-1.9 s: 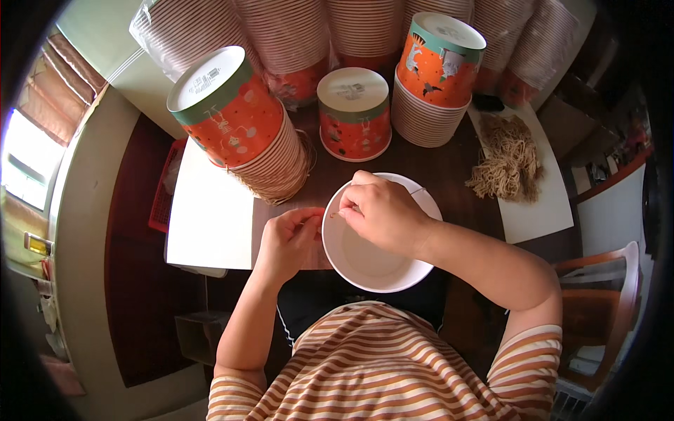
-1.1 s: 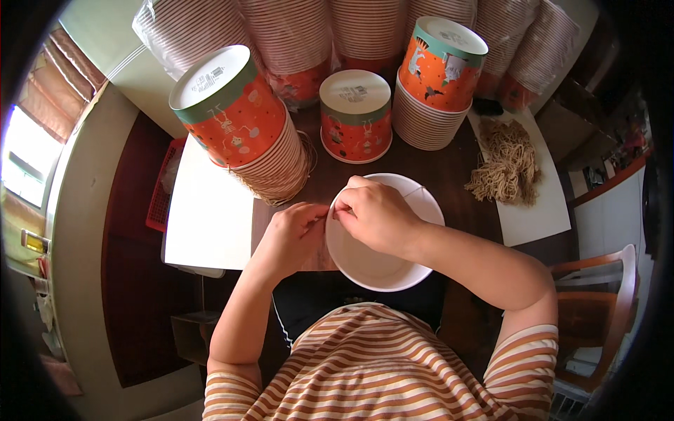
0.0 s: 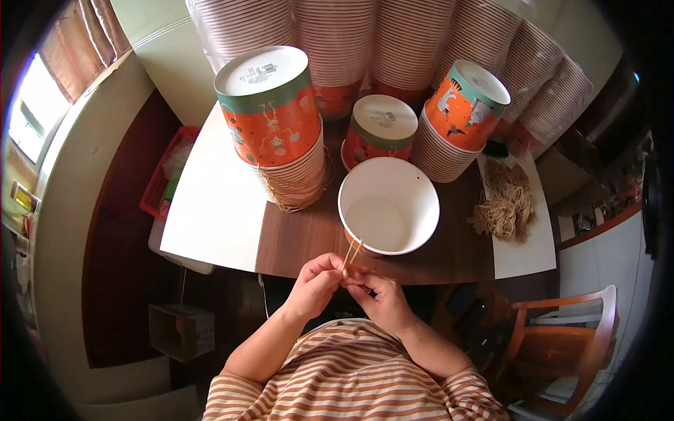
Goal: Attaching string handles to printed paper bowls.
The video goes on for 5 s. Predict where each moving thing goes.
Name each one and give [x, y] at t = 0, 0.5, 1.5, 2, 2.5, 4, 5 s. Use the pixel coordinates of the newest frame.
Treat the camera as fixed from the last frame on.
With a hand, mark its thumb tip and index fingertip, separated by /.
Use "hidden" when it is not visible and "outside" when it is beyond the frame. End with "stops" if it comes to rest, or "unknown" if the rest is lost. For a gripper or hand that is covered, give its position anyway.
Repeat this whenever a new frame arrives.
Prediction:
orange printed paper bowl: [388, 208] [386, 210] [367, 204] [359, 198] [353, 200] stops
left hand: [337, 272]/[342, 274] [347, 282]/[347, 275] [346, 264]/[351, 252] [344, 258]/[347, 260] [341, 261]/[342, 260] [337, 264]/[335, 254] [338, 263]/[336, 257]
right hand: [350, 288]/[347, 282] [352, 274]/[354, 269] [357, 271]/[359, 267] [355, 253]/[351, 247] [349, 258]/[340, 254] [353, 252]/[347, 250] [350, 252]/[344, 250]

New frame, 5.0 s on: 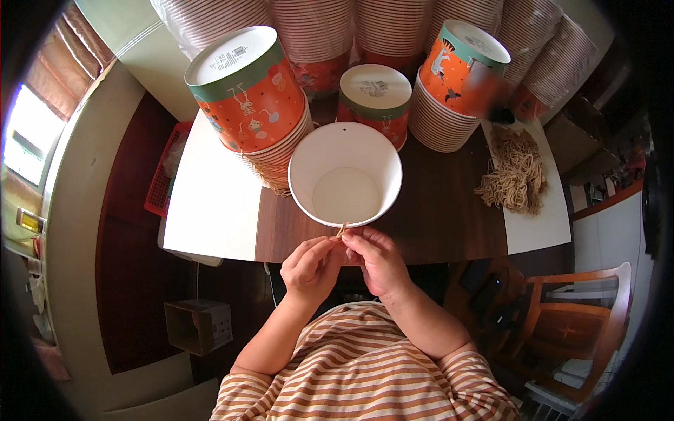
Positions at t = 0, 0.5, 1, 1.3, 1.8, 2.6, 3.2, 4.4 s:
left hand: [336, 246]/[332, 240] [337, 246]/[333, 240] [332, 247]/[328, 244] [327, 243]/[326, 243] [332, 243]/[330, 233] [333, 239]/[329, 240] [323, 238]/[330, 238] [335, 246]/[338, 245]

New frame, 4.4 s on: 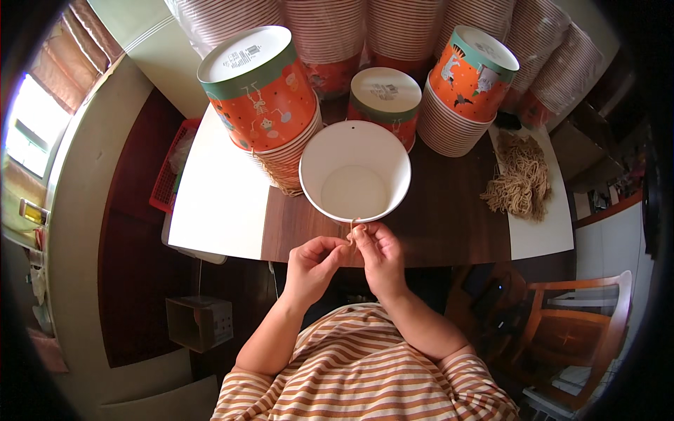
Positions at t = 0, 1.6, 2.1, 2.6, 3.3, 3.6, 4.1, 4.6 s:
orange printed paper bowl: [355, 173] [356, 171] [355, 169] [377, 171] stops
piece of twine string: [352, 232] [361, 249] [362, 248] [372, 238] [377, 249] [420, 263] [408, 262] [406, 258]
left hand: [342, 247]/[345, 246] [354, 270]/[354, 266] [356, 271]/[358, 266] [359, 278]/[361, 273] [343, 305]/[350, 300] [350, 293]/[358, 286] [342, 284]/[358, 290] [344, 313]/[349, 312]
right hand: [358, 231]/[353, 230] [362, 218]/[367, 226] [359, 215]/[368, 223] [367, 238]/[368, 239] [403, 277]/[429, 244] [350, 301]/[352, 284] [386, 279]/[389, 279] [370, 312]/[365, 276]

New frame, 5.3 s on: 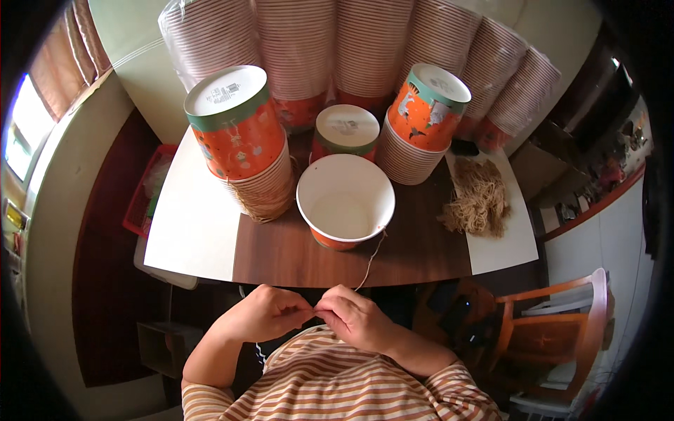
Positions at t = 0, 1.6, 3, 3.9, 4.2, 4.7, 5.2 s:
orange printed paper bowl: [345, 201] [345, 201] [345, 201] [345, 201] [345, 201] [345, 201] [369, 215]
piece of twine string: [364, 278] [339, 240] [328, 251] [327, 251] [327, 251] [342, 266] [338, 271]
left hand: [307, 316]/[309, 315] [311, 261]/[309, 249] [312, 267]/[312, 255] [313, 269]/[312, 257] [314, 267]/[313, 256] [316, 275]/[313, 272] [329, 291]/[331, 288]
right hand: [320, 312]/[319, 306] [339, 242]/[339, 242] [333, 247]/[334, 247] [330, 249]/[329, 247] [329, 246]/[329, 248] [343, 288]/[341, 253] [365, 273]/[360, 254]

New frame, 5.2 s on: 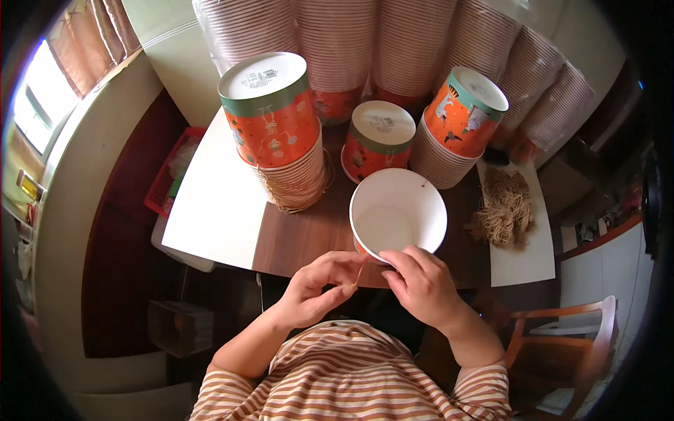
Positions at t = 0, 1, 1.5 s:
orange printed paper bowl: [398, 216] [394, 228] [387, 229]
piece of twine string: [361, 270] [384, 242] [354, 268]
left hand: [351, 289]/[353, 287] [356, 262]/[361, 263] [338, 277]/[339, 270]
right hand: [388, 275]/[386, 255] [378, 271]/[377, 261] [361, 289]/[358, 283]

